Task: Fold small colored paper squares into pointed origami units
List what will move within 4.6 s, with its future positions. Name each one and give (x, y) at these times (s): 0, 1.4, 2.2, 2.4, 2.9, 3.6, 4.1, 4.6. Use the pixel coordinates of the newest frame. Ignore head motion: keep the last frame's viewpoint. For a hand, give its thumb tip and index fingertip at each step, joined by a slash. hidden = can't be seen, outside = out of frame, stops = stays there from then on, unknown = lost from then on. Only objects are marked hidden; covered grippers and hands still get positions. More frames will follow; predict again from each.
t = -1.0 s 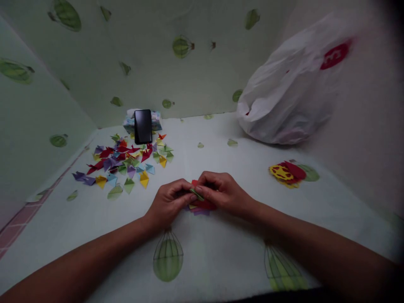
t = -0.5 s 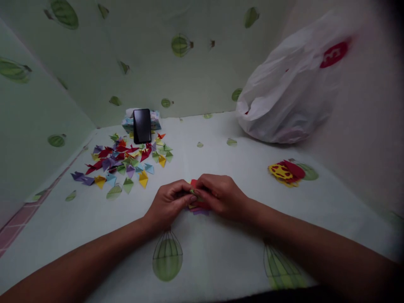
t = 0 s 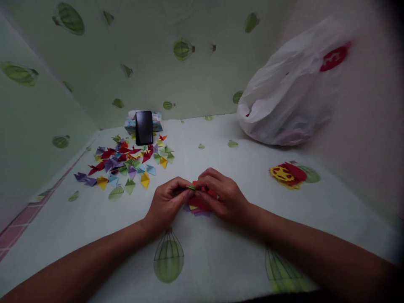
left hand: (194, 192)/(195, 190) (194, 187)/(193, 189) (192, 187)/(190, 186) (191, 186)/(190, 185) (189, 186)/(187, 183) (186, 189)/(190, 189) (189, 191)/(190, 188) (191, 190)/(187, 184)
right hand: (197, 192)/(196, 192) (202, 188)/(200, 196) (198, 185)/(198, 189) (199, 182)/(200, 185) (197, 183)/(198, 188) (199, 188)/(198, 184) (201, 188)/(199, 189) (202, 189)/(199, 193)

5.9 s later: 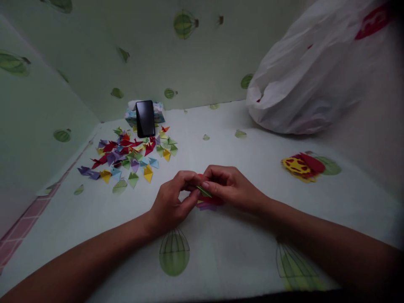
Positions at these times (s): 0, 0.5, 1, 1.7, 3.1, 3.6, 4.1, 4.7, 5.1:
small green folded paper: (204, 191) (204, 192) (200, 188) (200, 186) (200, 179) (197, 178) (203, 186) (201, 190) (202, 196)
left hand: (197, 192)/(201, 183) (198, 191)/(201, 183) (198, 191)/(199, 181) (195, 188)/(194, 179) (196, 179)/(194, 184) (199, 183)/(197, 186) (207, 181)/(202, 188) (204, 184)/(199, 190) (203, 192)/(197, 192)
right hand: (198, 186)/(205, 190) (200, 187)/(207, 191) (205, 188)/(208, 193) (206, 185)/(204, 187) (206, 177)/(207, 183) (201, 181)/(207, 186) (202, 178)/(210, 185) (202, 190)/(200, 182) (198, 189)/(202, 188)

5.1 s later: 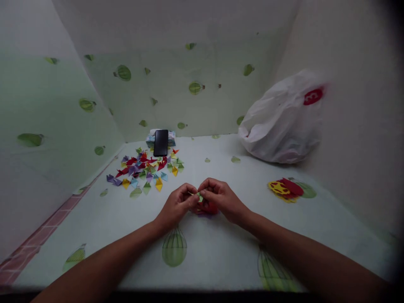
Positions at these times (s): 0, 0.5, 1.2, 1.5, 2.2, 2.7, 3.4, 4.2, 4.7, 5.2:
small green folded paper: (200, 199) (197, 196) (197, 200) (196, 202) (196, 201) (197, 201) (191, 201) (195, 200) (197, 202) (197, 198)
right hand: (198, 193)/(200, 193) (198, 193)/(199, 193) (199, 200)/(198, 197) (200, 201)/(198, 199) (199, 200)/(196, 198) (200, 198)/(197, 196) (199, 197)/(197, 195) (197, 196)/(198, 199) (197, 198)/(199, 201) (199, 191)/(201, 199)

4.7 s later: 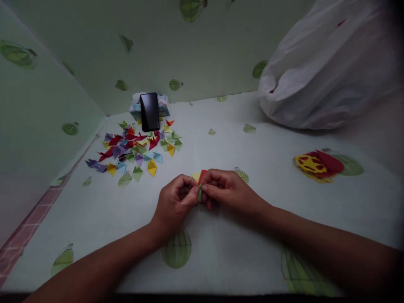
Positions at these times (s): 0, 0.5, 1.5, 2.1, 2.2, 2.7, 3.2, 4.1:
small green folded paper: (200, 194) (200, 190) (198, 188) (199, 187) (199, 185) (198, 184) (199, 190) (198, 187)
right hand: (200, 189)/(203, 192) (203, 180)/(206, 191) (203, 177)/(207, 179) (199, 186)/(205, 188) (199, 184)/(206, 187) (200, 187)/(204, 190) (203, 184)/(209, 194) (201, 191)/(209, 199)

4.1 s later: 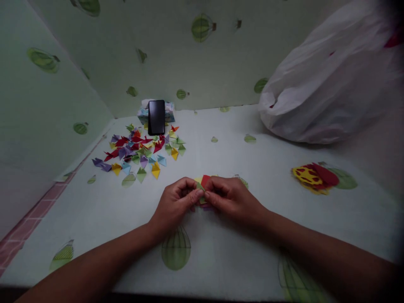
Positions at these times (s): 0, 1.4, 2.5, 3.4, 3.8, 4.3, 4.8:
small green folded paper: (201, 190) (205, 206) (218, 165) (222, 159) stops
left hand: (204, 191)/(199, 196) (207, 198)/(200, 208) (118, 106)/(118, 109) (165, 118)/(151, 104) (165, 116)/(152, 104) (157, 117)/(143, 109) (150, 117)/(148, 117)
right hand: (203, 194)/(211, 202) (201, 193)/(211, 206) (224, 161)/(222, 169) (225, 154)/(226, 162) stops

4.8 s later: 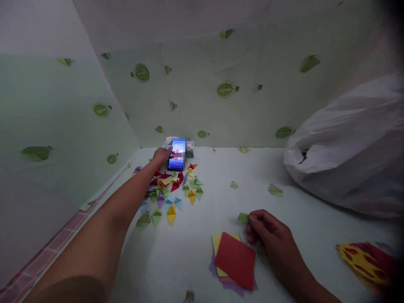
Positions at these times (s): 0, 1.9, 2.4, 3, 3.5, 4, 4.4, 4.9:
small green folded paper: (244, 219) (242, 219) (242, 219) (242, 219) (245, 221) (232, 267) (227, 268) (225, 274)
right hand: (247, 214)/(249, 223) (246, 216)/(247, 226) (246, 215)/(247, 225) (246, 215)/(246, 225) (250, 220)/(249, 229) (240, 265)/(237, 277) (229, 271)/(230, 285) (229, 276)/(232, 291)

